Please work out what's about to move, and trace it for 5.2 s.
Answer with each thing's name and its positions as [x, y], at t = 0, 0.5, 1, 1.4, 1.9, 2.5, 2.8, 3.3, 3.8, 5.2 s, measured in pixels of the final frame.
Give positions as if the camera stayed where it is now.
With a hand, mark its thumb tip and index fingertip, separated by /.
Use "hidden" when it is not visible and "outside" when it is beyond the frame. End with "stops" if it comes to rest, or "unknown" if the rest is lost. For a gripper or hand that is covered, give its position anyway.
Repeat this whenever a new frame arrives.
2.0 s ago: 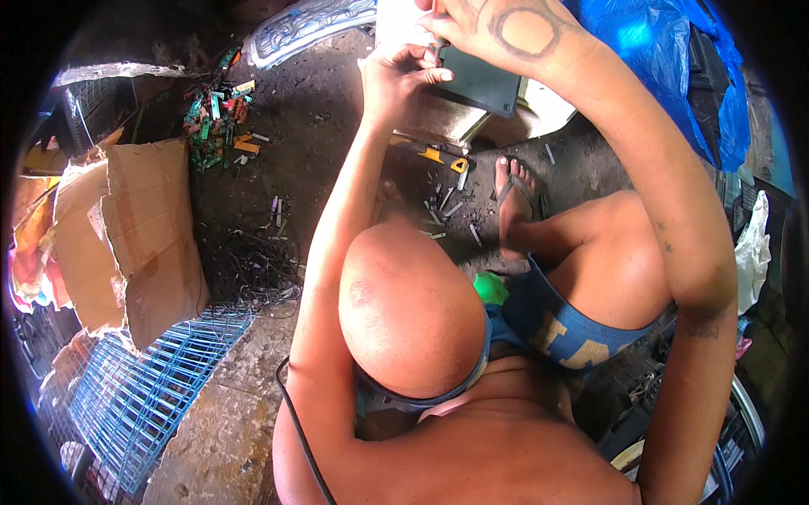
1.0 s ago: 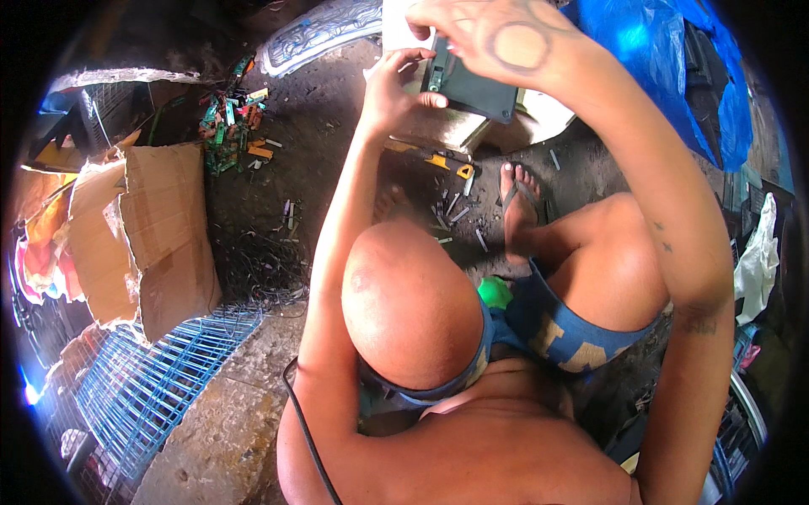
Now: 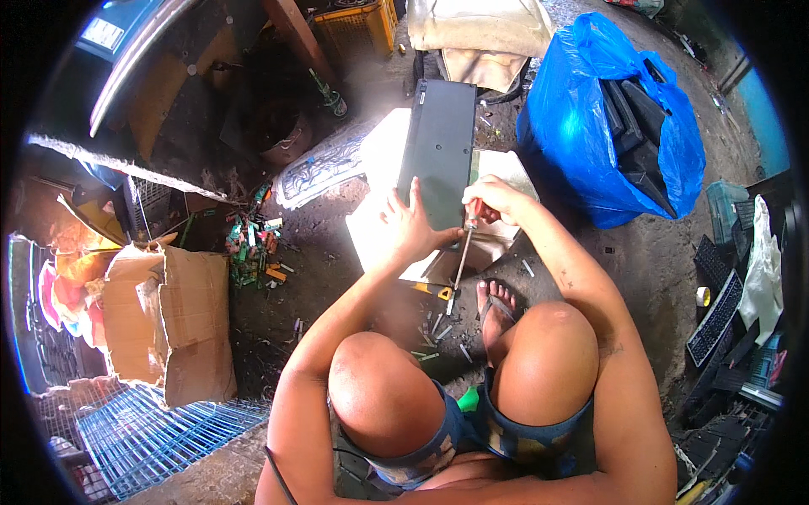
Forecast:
black keyboard (back casing with circuit sheet): [439, 151] [439, 166] [435, 172] [447, 170] [399, 156] [431, 177] [431, 169] [428, 170] [348, 187] [328, 273]
red-handled screwdriver: [466, 242] [470, 259] [473, 251] [471, 257] [490, 237] [544, 161] [493, 153] [544, 147] [465, 219] [421, 248]
yellow-handled claw hammer: [425, 288] [425, 288] [425, 288] [425, 288] [425, 288] [425, 288] [425, 288] [425, 288] [425, 288] [339, 267]
left hand: [458, 237]/[409, 177] [436, 248]/[398, 192] [429, 243]/[399, 190] [441, 258]/[401, 199] [367, 235]/[348, 212] [382, 243]/[366, 225] [382, 238]/[366, 218] [383, 234]/[366, 214] [315, 236]/[295, 227] [329, 318]/[317, 319]
right hand: [465, 198]/[468, 207] [435, 203]/[444, 217] [434, 205]/[445, 205] [445, 206]/[456, 215] [470, 193]/[466, 201] [574, 141]/[552, 139] [511, 163]/[511, 168] [545, 180]/[539, 173] [488, 207]/[490, 180] [333, 300]/[335, 295]

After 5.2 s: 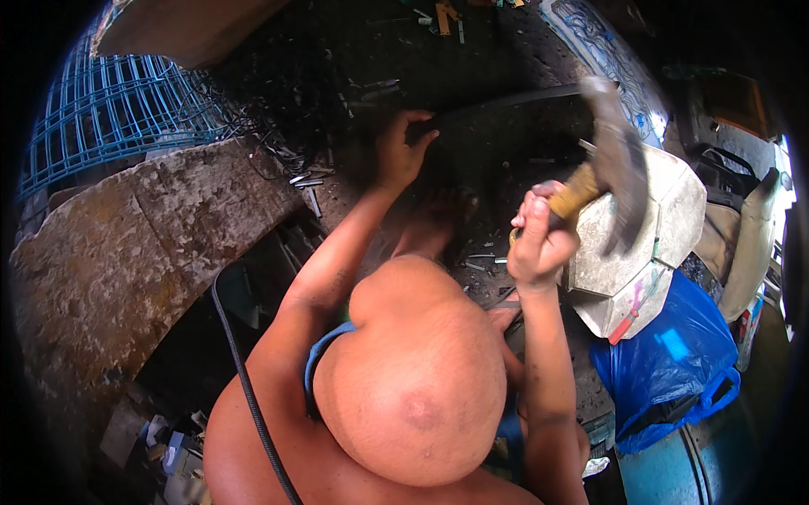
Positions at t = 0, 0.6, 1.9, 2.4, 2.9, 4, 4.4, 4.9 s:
black keyboard (back casing with circuit sheet): [506, 111] [518, 122] [529, 119] [530, 123] [503, 112] [495, 118] [485, 115] [481, 110]
yellow-handled claw hammer: [579, 189] [580, 154] [577, 181] [552, 157] [577, 184] [492, 216] [492, 220] [487, 215]
left hand: [436, 131]/[426, 115] [442, 128]/[434, 110] [451, 126]/[445, 108] [458, 135]/[453, 117] [430, 102]/[413, 82] [407, 115]/[398, 96] [393, 109]/[380, 93] [394, 106]/[379, 85]
right hand: [534, 198]/[533, 189] [550, 184]/[542, 178] [541, 211]/[541, 213] [532, 182]/[539, 196] [545, 213]/[533, 210] [490, 238]/[499, 234] stops

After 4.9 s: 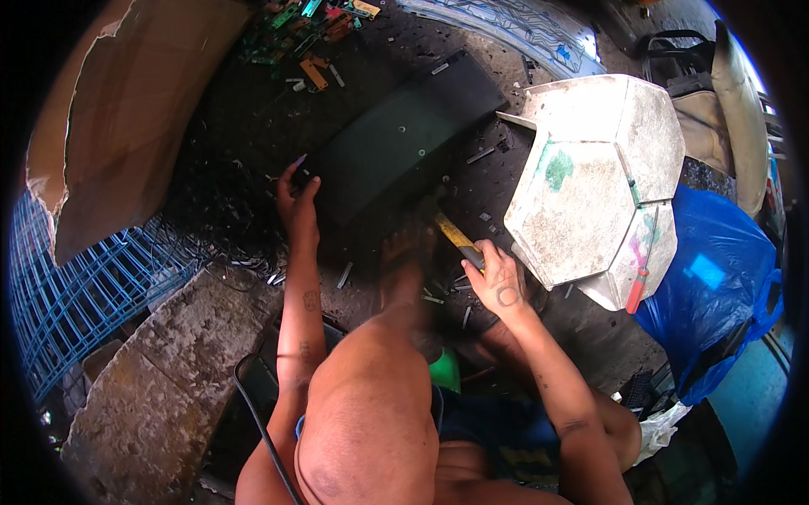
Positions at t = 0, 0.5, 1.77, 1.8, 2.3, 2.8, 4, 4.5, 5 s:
black keyboard (back casing with circuit sheet): [399, 136] [402, 140] [469, 187] [473, 188] [480, 210] [470, 218] [483, 225] [487, 221] [442, 195]
yellow-handled claw hammer: [455, 235] [455, 232] [728, 324] [734, 317] [676, 121] [679, 137] [713, 141] [738, 163] [748, 218]
left hand: [318, 179]/[298, 165] [326, 177]/[297, 166] [274, 212]/[308, 195] [273, 211]/[308, 195] [272, 217]/[308, 204] [234, 239]/[273, 217] [273, 209]/[306, 205] [288, 199]/[318, 198] [241, 221]/[259, 220]
right hand: [469, 262]/[478, 248] [466, 258]/[476, 244] [635, 264]/[657, 270] [643, 254]/[669, 253] [609, 166]/[645, 163] [626, 163]/[654, 146] [634, 181]/[662, 170] [653, 201]/[678, 198] [636, 199]/[680, 214]

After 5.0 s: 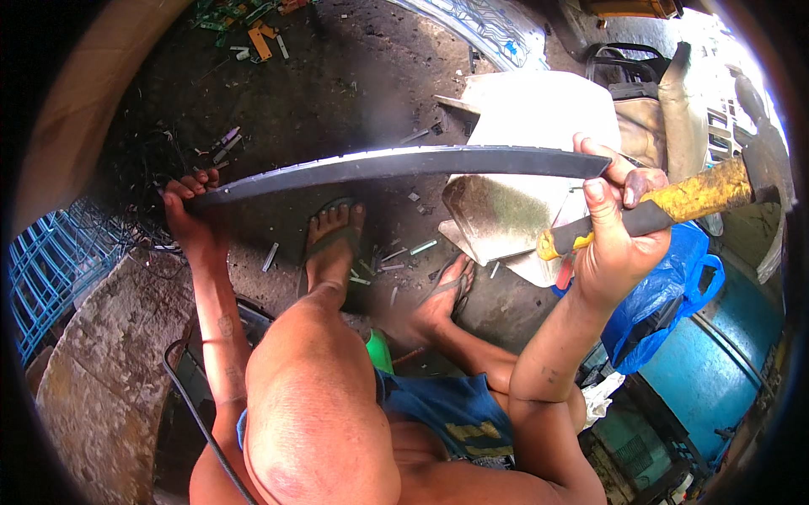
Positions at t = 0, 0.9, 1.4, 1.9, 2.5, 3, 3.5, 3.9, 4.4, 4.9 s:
black keyboard (back casing with circuit sheet): [392, 164] [325, 116] [327, 125] [328, 108] [330, 125] [317, 130] [341, 149] [338, 147] [321, 147] [343, 140]
yellow-handled claw hammer: [689, 199] [452, 180] [404, 139] [422, 182] [511, 212] [395, 140] [378, 194] [313, 212] [363, 238] [318, 216]
left hand: [170, 196]/[187, 196] [247, 166]/[225, 164] [253, 177]/[232, 170] [244, 165]/[224, 158] [255, 168]/[233, 160] [259, 168]/[237, 159] [272, 189]/[249, 177] [274, 190]/[250, 180] [279, 189]/[255, 178] [283, 191]/[259, 169]
right hand: [583, 178]/[624, 193] [382, 207]/[383, 184] [373, 183]/[380, 181] [364, 201]/[373, 181] [394, 225]/[397, 195] [370, 196]/[376, 191] [369, 225]/[379, 226] [326, 234]/[337, 221] [315, 265]/[321, 241] [317, 247]/[321, 231]

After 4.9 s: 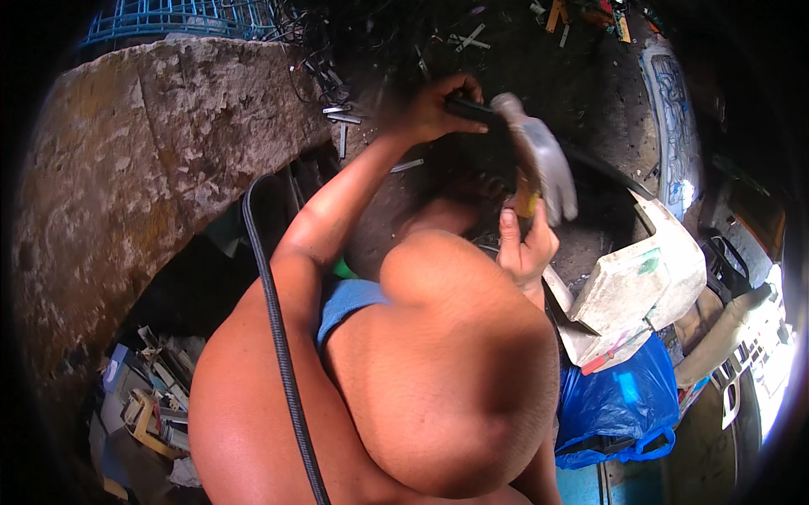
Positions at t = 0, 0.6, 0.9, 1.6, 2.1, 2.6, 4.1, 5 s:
black keyboard (back casing with circuit sheet): [562, 149] [554, 146] [537, 128] [536, 108] [624, 261] [634, 289] [667, 363] [631, 491]
yellow-handled claw hammer: [527, 189] [516, 238] [514, 243] [516, 265] stops
black keyboard key frame: hidden hidden hidden hidden hidden hidden [640, 280] [640, 297]
white rubber keyboard membrane: hidden hidden hidden hidden hidden hidden [672, 339] [609, 499]
left hand: [480, 133]/[478, 97] [478, 129]/[481, 86] [474, 91]/[468, 73] [378, 32]/[402, 36] [625, 175]/[640, 138] [634, 171]/[638, 175] [641, 205]/[649, 196] [630, 203]/[644, 184]
right hand: [504, 208]/[510, 198] [507, 245]/[520, 243] [504, 256]/[520, 254] [646, 257]/[670, 254] [644, 312]/[654, 316] [632, 252]/[658, 245] [673, 371]/[702, 346] outside

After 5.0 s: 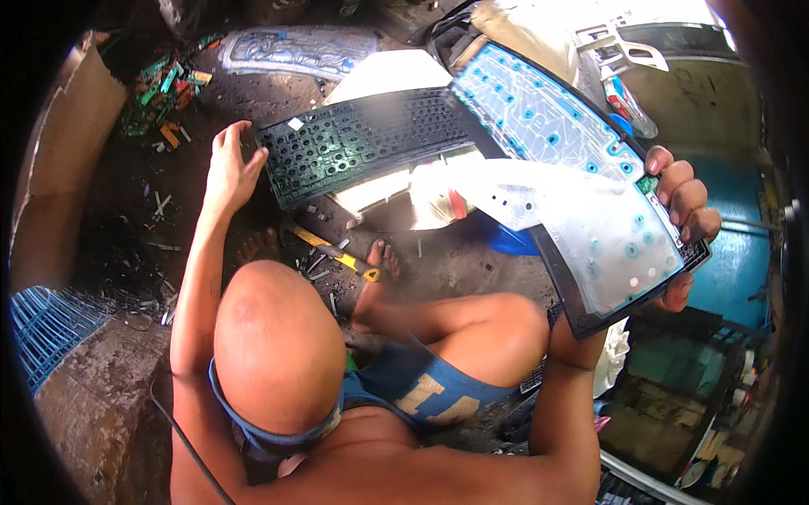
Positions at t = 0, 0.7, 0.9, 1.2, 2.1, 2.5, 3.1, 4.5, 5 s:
black keyboard (back casing with circuit sheet): [582, 183] [606, 262] [587, 272] [602, 270] [647, 271] [624, 291] [606, 399] [622, 243] [581, 266]
black keyboard key frame: [360, 141] [351, 200] stops
white rubber keyboard membrane: [582, 225] [628, 307] [536, 333] outside [442, 214] [621, 309] [577, 355] [456, 426] hidden
left hand: [260, 143]/[253, 125] [544, 308]/[533, 271] [503, 401]/[487, 358] unknown
right hand: [679, 295]/[681, 238] [663, 331]/[668, 272] [646, 342]/[660, 280] [671, 353]/[677, 291] [664, 335]/[680, 256] [683, 344]/[691, 277] [669, 405]/[697, 341] [679, 320]/[695, 306] [685, 351]/[685, 329]

